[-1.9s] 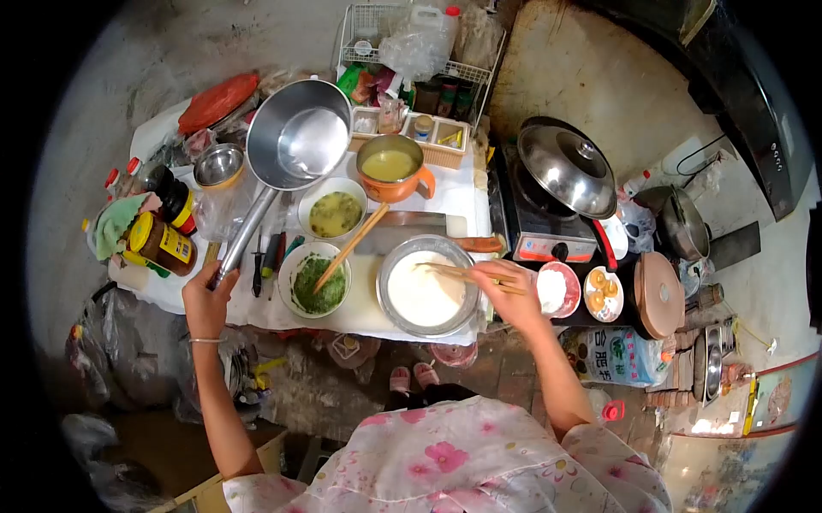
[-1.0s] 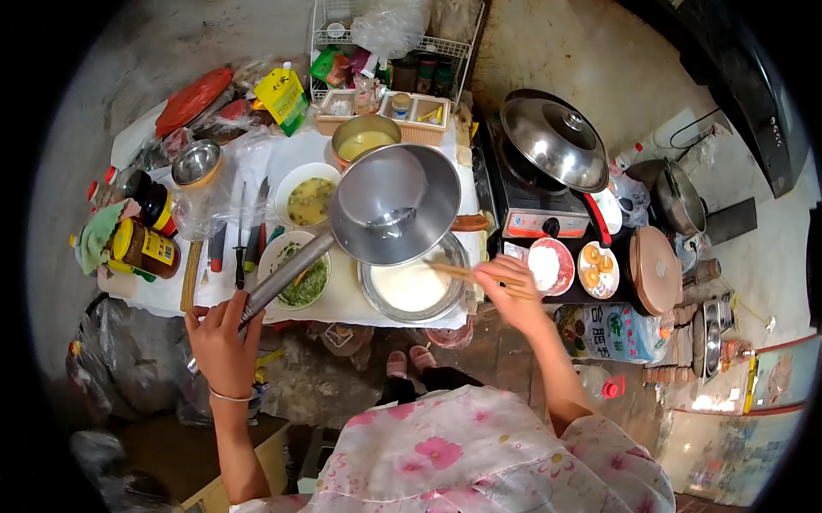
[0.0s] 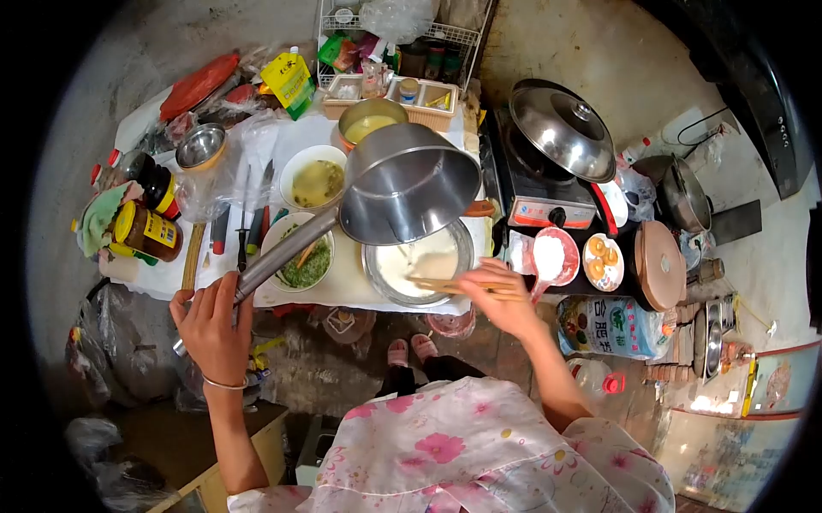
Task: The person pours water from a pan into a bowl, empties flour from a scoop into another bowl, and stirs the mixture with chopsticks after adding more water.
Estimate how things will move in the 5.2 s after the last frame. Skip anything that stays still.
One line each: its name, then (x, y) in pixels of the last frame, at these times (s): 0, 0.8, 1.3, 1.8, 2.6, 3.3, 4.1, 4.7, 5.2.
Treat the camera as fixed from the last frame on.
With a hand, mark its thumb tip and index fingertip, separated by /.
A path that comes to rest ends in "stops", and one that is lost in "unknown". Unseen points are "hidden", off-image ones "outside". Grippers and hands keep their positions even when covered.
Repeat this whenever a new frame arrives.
long-handled steel saucepan: (407, 186) (259, 101) (280, 129) stops
pair of wooden chopsticks: (465, 287) (475, 271) (466, 255) (455, 285) (484, 250) (506, 257) (455, 274) stops
left hand: (244, 293)/(231, 272) (217, 224)/(212, 230) (242, 226)/(236, 234) (241, 237)/(229, 229) (387, 292)/(383, 296) (374, 289)/(371, 290) (416, 334)/(424, 346) (442, 344)/(445, 356) (369, 306)/(373, 306)
right hand: (461, 279)/(461, 273) (478, 268)/(475, 265) (471, 263)/(469, 258) (463, 277)/(461, 272) (491, 246)/(486, 245) (511, 244)/(501, 248) (474, 289)/(476, 284) (551, 390)/(543, 387) (518, 336)/(514, 321)

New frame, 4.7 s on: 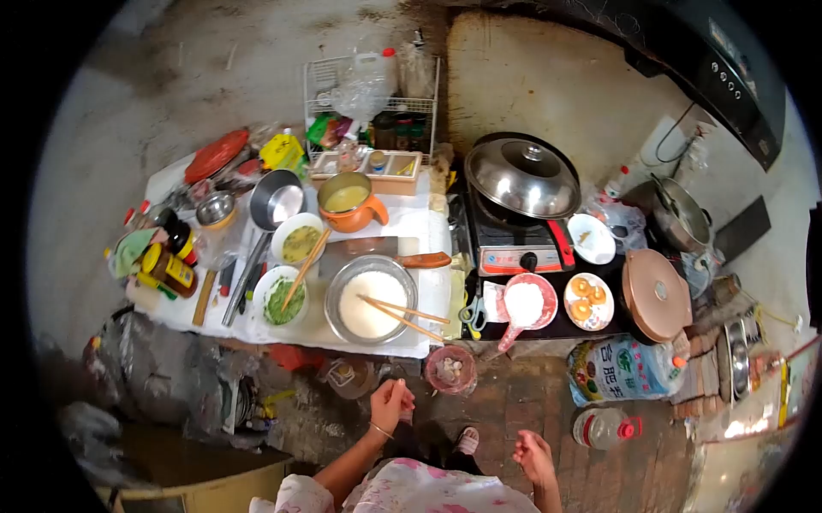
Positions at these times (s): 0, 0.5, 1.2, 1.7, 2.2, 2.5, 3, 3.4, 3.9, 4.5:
pair of wooden chopsticks: (402, 315) (402, 315) (423, 259) (436, 285) (436, 271) (437, 273) (426, 309) (424, 305) (403, 338) (421, 309)
left hand: (400, 382)/(405, 394) (331, 342)/(336, 343) (340, 327)/(336, 331) stops
right hand: (526, 433)/(519, 431) (467, 372)/(465, 359) (437, 244)/(439, 248) (452, 269)/(453, 274) (456, 263)/(455, 269) (455, 264)/(452, 270) (444, 297)/(442, 303) (434, 304)/(433, 310) (422, 329)/(420, 333) (440, 301)/(438, 309)

